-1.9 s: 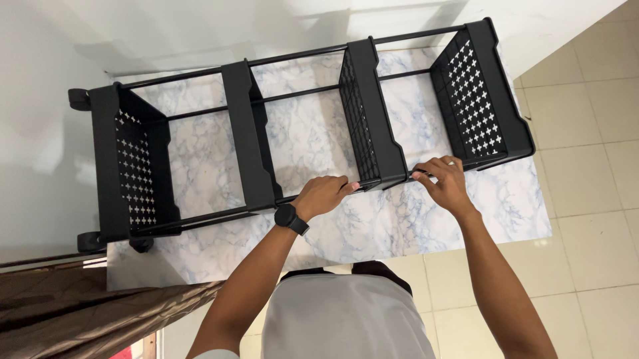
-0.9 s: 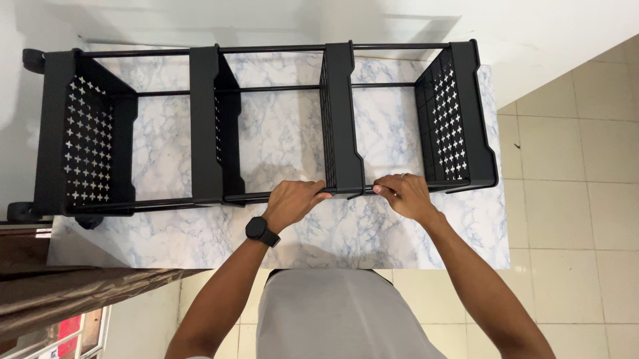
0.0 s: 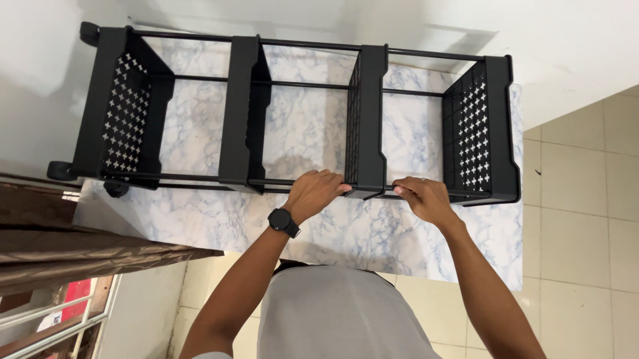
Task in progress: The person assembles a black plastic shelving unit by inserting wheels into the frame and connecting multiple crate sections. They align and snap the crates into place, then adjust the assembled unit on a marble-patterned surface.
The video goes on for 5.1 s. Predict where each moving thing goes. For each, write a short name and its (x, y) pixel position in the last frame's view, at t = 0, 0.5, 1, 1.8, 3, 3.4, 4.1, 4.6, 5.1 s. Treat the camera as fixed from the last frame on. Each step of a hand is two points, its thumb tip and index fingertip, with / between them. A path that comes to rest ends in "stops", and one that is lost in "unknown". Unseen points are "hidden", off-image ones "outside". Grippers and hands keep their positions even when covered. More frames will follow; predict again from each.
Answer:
black four-tier wheeled shelving unit: (305, 120) (302, 118) (298, 118) (296, 117) (291, 114) (294, 116) (300, 119) (290, 122) (296, 118)
left hand: (350, 188)/(335, 187) (196, 170)/(183, 174) (162, 162)/(183, 172) (163, 158)/(176, 165) (326, 162)/(321, 160) (341, 169)/(326, 185) (353, 174)/(348, 168) (423, 195)/(407, 191) (423, 196)/(405, 191)
right hand: (396, 187)/(397, 185) (392, 185)/(395, 184) (388, 183)/(391, 181) (382, 183)/(386, 180) (395, 182)/(400, 180) (397, 183)/(402, 189) (507, 175)/(512, 171) (494, 173)/(480, 177) (495, 172)/(480, 178)

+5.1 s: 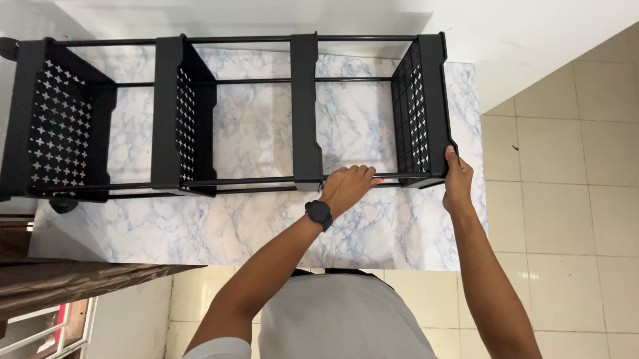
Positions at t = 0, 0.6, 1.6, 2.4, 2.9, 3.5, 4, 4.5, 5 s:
black four-tier wheeled shelving unit: (243, 118) (239, 119) (242, 119) (238, 118) (225, 94) (235, 97) (239, 114) (245, 124) (245, 127)
left hand: (380, 182)/(363, 179) (316, 157)/(295, 130) (317, 161)/(303, 132) (184, 124)/(160, 109) (170, 124)/(140, 107) (179, 143)/(144, 126) (186, 169)/(153, 162) (201, 174)/(165, 173) (206, 177)/(171, 172)
right hand: (450, 149)/(438, 157) (449, 148)/(447, 143) (456, 146)/(449, 152) (446, 125)/(445, 142) (459, 135)/(449, 152) (467, 154)/(455, 169) (461, 169)/(445, 167) (452, 173)/(443, 165) (446, 172)/(441, 162)

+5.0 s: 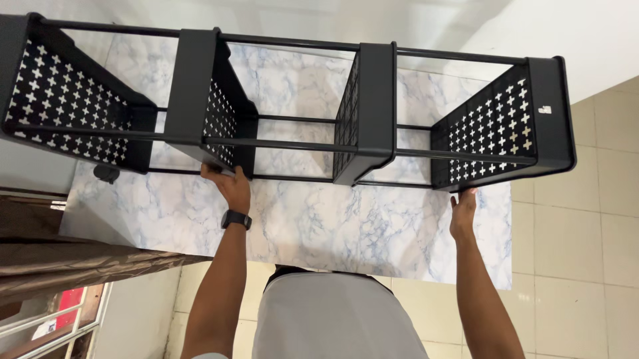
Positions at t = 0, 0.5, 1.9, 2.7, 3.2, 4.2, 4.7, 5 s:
black four-tier wheeled shelving unit: (290, 121) (289, 119) (350, 117) (312, 110) (313, 111) (310, 115) (298, 115) (297, 115)
left hand: (238, 168)/(206, 160) (301, 196)/(284, 187) (533, 163)/(517, 156) (415, 90)/(380, 52) (411, 90)/(392, 54) (359, 128)/(327, 150) (347, 129)/(328, 149) (352, 136)/(334, 142)
right hand: (477, 183)/(471, 174) (507, 193)/(485, 185) (596, 128)/(596, 105) (590, 73)/(576, 64) (585, 74)/(574, 63) (422, 142)/(423, 142) (411, 127)/(421, 149) (411, 138)/(415, 139)

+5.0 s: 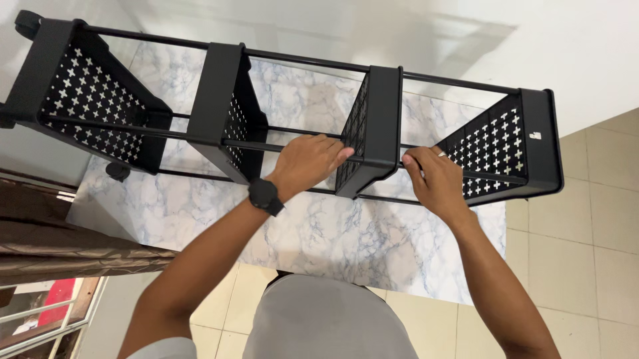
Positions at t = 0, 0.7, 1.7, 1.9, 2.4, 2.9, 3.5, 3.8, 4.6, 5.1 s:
left hand: (348, 152)/(331, 158) (349, 168)/(334, 161) (352, 170)/(343, 163) (353, 172)/(344, 163) (355, 171)/(345, 157) (342, 156)/(313, 166) (330, 147)/(313, 154) (298, 136)/(279, 157) (316, 145)/(303, 143) (356, 169)/(343, 160)
right hand: (403, 158)/(407, 159) (408, 164)/(409, 167) (397, 178)/(406, 133) (380, 172)/(387, 136) (381, 168)/(390, 136) (379, 167)/(388, 137) (381, 168)/(388, 140) (383, 167)/(391, 139) (402, 170)/(413, 151) (404, 167)/(407, 163)

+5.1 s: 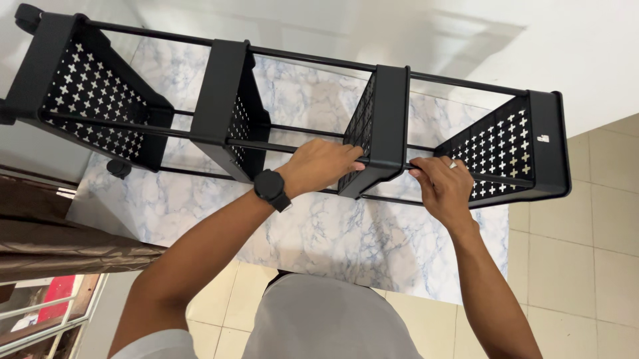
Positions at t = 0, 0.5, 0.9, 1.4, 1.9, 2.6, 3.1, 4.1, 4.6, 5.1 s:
black four-tier wheeled shelving unit: (303, 128) (306, 127) (304, 131) (309, 133) (310, 133) (321, 129) (316, 124) (305, 128) (308, 111) (308, 106)
left hand: (362, 168)/(349, 159) (365, 167)/(352, 155) (365, 168)/(352, 157) (366, 170)/(351, 158) (365, 169)/(351, 159) (431, 182)/(433, 162) (441, 176)/(435, 163) (244, 86)/(212, 55) (233, 91)/(195, 72) (237, 115)/(202, 110)
right hand: (411, 167)/(415, 163) (419, 163)/(419, 166) (419, 170)/(426, 164) (425, 169)/(429, 165) (435, 165)/(436, 165) (604, 160)/(599, 156) (601, 161)/(565, 153) (556, 138)/(555, 142) (596, 153)/(570, 175) (563, 177)/(540, 185)

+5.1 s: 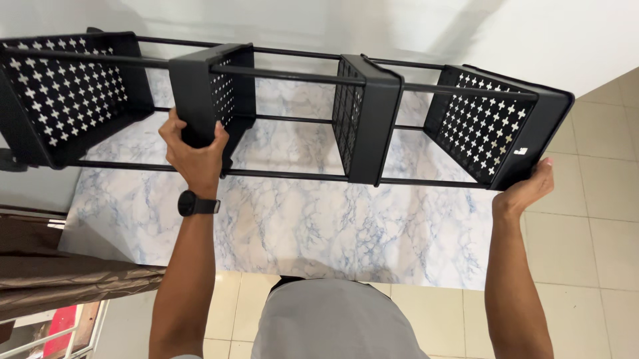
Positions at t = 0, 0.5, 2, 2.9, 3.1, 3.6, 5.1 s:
black four-tier wheeled shelving unit: (292, 110) (290, 114) (297, 136) (312, 145) (310, 146) (318, 147) (327, 146)
left hand: (220, 125)/(184, 123) (222, 142)/(189, 143) (257, 203)/(224, 205) (442, 210)/(437, 203) (438, 204)/(425, 208) (439, 210)/(427, 206) (379, 174)/(372, 163)
right hand: (552, 160)/(529, 170) (533, 180)/(512, 181) (484, 200)/(471, 194) (502, 179)/(499, 174) (502, 180)/(496, 176) (506, 179)/(499, 175) (448, 200)/(448, 191)

